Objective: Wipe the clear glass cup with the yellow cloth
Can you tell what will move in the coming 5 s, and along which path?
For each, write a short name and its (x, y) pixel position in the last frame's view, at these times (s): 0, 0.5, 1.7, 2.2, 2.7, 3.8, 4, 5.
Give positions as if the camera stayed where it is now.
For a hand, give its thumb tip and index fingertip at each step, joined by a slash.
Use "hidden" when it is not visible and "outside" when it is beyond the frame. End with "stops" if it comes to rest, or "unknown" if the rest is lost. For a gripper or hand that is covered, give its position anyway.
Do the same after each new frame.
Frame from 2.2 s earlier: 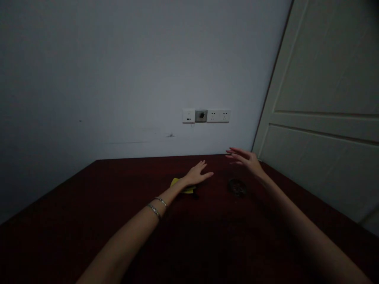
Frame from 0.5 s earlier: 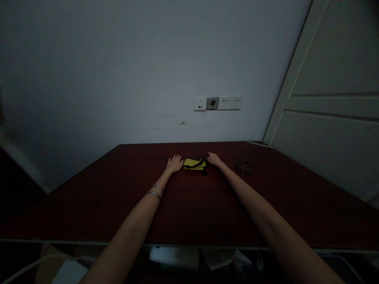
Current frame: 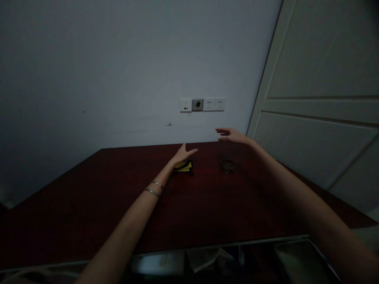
shallow clear glass cup: (227, 166) (227, 166) (199, 149) (142, 158) (128, 172) (129, 177) stops
right hand: (217, 137)/(215, 133) (240, 171)/(238, 153) (202, 157)/(200, 144) (139, 167)/(139, 154) (124, 182)/(125, 168) (124, 189)/(127, 173) (124, 189)/(127, 174) (135, 177)/(139, 162)

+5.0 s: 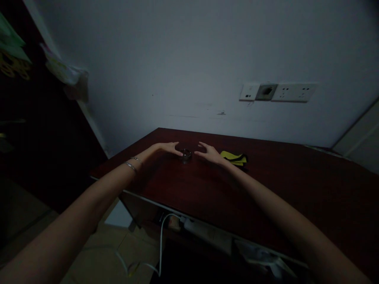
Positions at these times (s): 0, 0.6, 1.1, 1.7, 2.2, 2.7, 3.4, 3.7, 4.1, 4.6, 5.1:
yellow cloth with black trim: (235, 159) (235, 159) (236, 158) (235, 150) (214, 149) (196, 155) (188, 160) (187, 158) (186, 158) stops
left hand: (182, 155)/(182, 142) (232, 147)/(227, 145) (238, 156)/(229, 149) (237, 147)/(236, 138) (207, 168)/(213, 153) (178, 175)/(177, 173) (167, 160)/(169, 159) (171, 156)/(173, 154) (174, 153)/(177, 148) (176, 145)/(180, 150) (177, 146)/(181, 148)
right hand: (196, 154)/(198, 142) (248, 149)/(246, 149) (243, 153)/(244, 152) (248, 140)/(244, 133) (228, 133)/(222, 122) (215, 135)/(211, 127) (209, 152)/(203, 153) (204, 149)/(198, 150) (198, 148)/(193, 145) (194, 143)/(191, 144) (190, 144)/(185, 145)

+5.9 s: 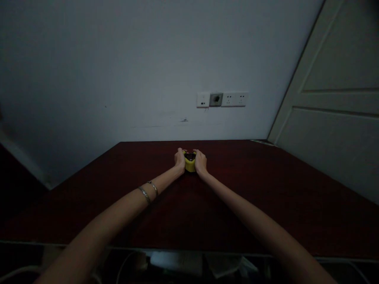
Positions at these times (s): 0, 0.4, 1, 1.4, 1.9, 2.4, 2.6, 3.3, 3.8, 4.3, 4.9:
shallow clear glass cup: (190, 158) (203, 161) (203, 162) stops
yellow cloth with black trim: (190, 166) (202, 169) (202, 170) (202, 172) (201, 172) (202, 172) (201, 172) (199, 171) (199, 171) (205, 154) (217, 147)
right hand: (198, 151)/(191, 150) (211, 153)/(204, 152) (210, 154)/(203, 155) (209, 155)/(202, 156) (208, 156)/(202, 156) (207, 157)/(201, 156) (207, 157)/(201, 156) (206, 168)/(203, 162) (205, 171)/(203, 169) (208, 148)/(208, 150) (222, 135)/(221, 137)

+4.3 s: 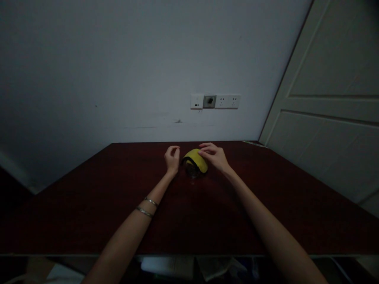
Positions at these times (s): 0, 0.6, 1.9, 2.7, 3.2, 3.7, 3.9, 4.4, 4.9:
shallow clear glass cup: (192, 168) (192, 168) (194, 168) (191, 162) (193, 159) (192, 160) (191, 159) (191, 160) (191, 157)
yellow cloth with black trim: (196, 159) (208, 151) (213, 146) (205, 146) (197, 157) (194, 157) (192, 160) (196, 161) (206, 147)
left hand: (178, 150)/(180, 149) (207, 155)/(206, 148) (198, 179)/(193, 165) (197, 170)/(189, 158) (201, 167)/(192, 154) (199, 168)/(192, 155) (198, 168)/(190, 154) (199, 168)/(190, 153) (198, 164)/(189, 151)
right hand: (199, 153)/(199, 154) (213, 140)/(212, 141) (212, 145)/(211, 143) (208, 150)/(204, 141) (203, 163)/(195, 161) (198, 163)/(192, 164) (199, 164)/(193, 164) (196, 161)/(196, 162) (210, 148)/(199, 143)

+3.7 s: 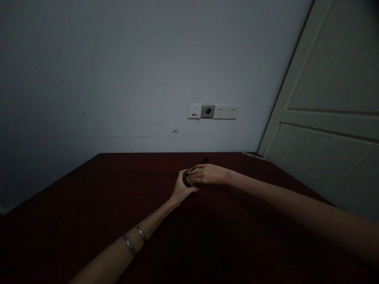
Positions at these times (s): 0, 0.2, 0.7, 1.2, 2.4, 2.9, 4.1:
shallow clear glass cup: (189, 179) (188, 178) (189, 179) (188, 175) (184, 164) (184, 172) (183, 171)
yellow cloth with black trim: (192, 175) (190, 178) (194, 181) (206, 164) (196, 154) (185, 166) (187, 172)
left hand: (198, 189)/(189, 172) (197, 188)/(187, 170) (198, 189)/(187, 169) (196, 184)/(186, 166) (176, 155)/(192, 162) (182, 160)/(191, 169) (182, 160)/(186, 168)
right hand: (197, 183)/(190, 183) (197, 184)/(190, 183) (194, 181)/(195, 183) (212, 166)/(198, 159) (204, 161)/(195, 149) (192, 179)/(183, 176) (188, 175)/(184, 178)

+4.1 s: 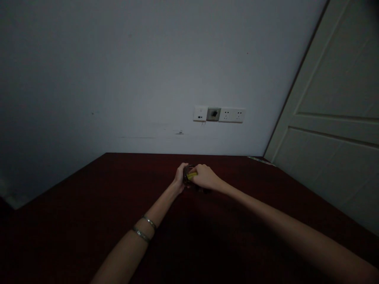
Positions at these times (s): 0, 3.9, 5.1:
yellow cloth with black trim: (192, 176) (191, 174) (200, 169)
left hand: (188, 164)/(192, 172) (191, 163)/(194, 174) (194, 165)/(203, 179)
right hand: (194, 179)/(190, 182) (194, 191)/(188, 181) (209, 179)/(193, 161)

